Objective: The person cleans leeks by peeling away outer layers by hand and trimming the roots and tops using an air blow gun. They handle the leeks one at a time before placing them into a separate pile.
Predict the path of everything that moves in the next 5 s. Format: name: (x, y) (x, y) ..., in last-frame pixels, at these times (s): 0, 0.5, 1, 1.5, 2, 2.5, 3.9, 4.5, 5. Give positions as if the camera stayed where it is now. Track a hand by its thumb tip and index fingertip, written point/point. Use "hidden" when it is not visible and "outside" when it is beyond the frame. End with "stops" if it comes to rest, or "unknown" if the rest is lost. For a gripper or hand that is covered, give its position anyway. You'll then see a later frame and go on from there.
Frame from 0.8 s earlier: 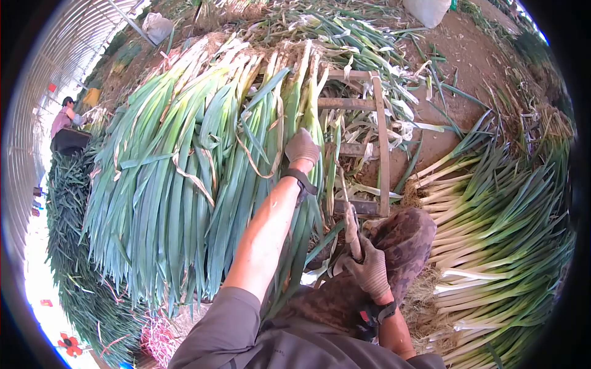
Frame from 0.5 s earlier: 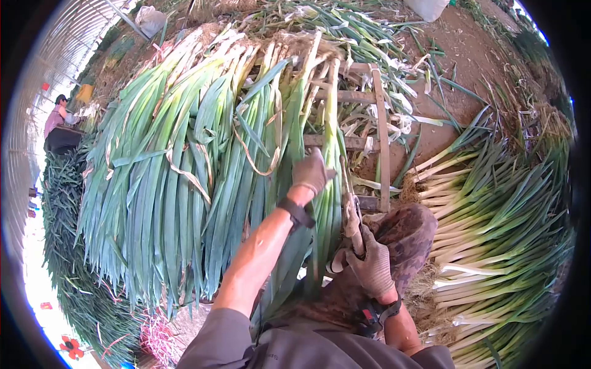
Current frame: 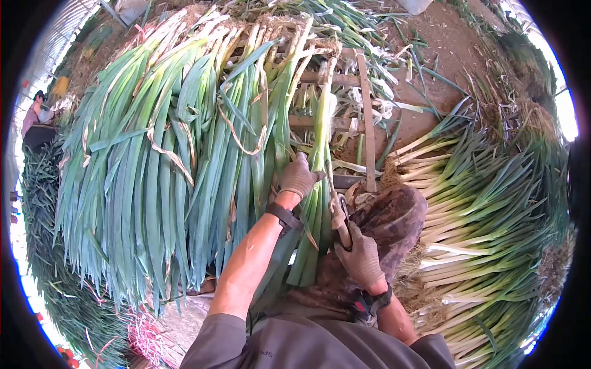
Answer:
air blow gun: (338, 214) (331, 171) (333, 116) (337, 97) (337, 94) (340, 196) (348, 94) (328, 130) (334, 161)
thick leek with green leaves: (319, 148) (321, 142) (323, 136) (324, 137) (326, 141) (327, 151) (331, 143) (325, 132) (325, 132)
slender leek with green leaves: (281, 101) (281, 101) (281, 101) (281, 101) (281, 101) (281, 101) (281, 101) (282, 82) (302, 113)
left hand: (323, 175)/(304, 162) (323, 173)/(304, 162) (322, 172)/(305, 161) (322, 171)/(309, 162) (323, 168)/(320, 163) (319, 161)/(318, 162) (322, 160)/(318, 164) (282, 98)/(275, 88) (303, 136)/(296, 127)
right hand: (338, 242)/(348, 225) (331, 198)/(341, 191) (333, 135)/(340, 131) (328, 114)/(338, 115) (335, 114)/(339, 112) (339, 223)/(348, 202) (336, 117)/(342, 116) (324, 155)/(330, 142) (332, 193)/(337, 172)

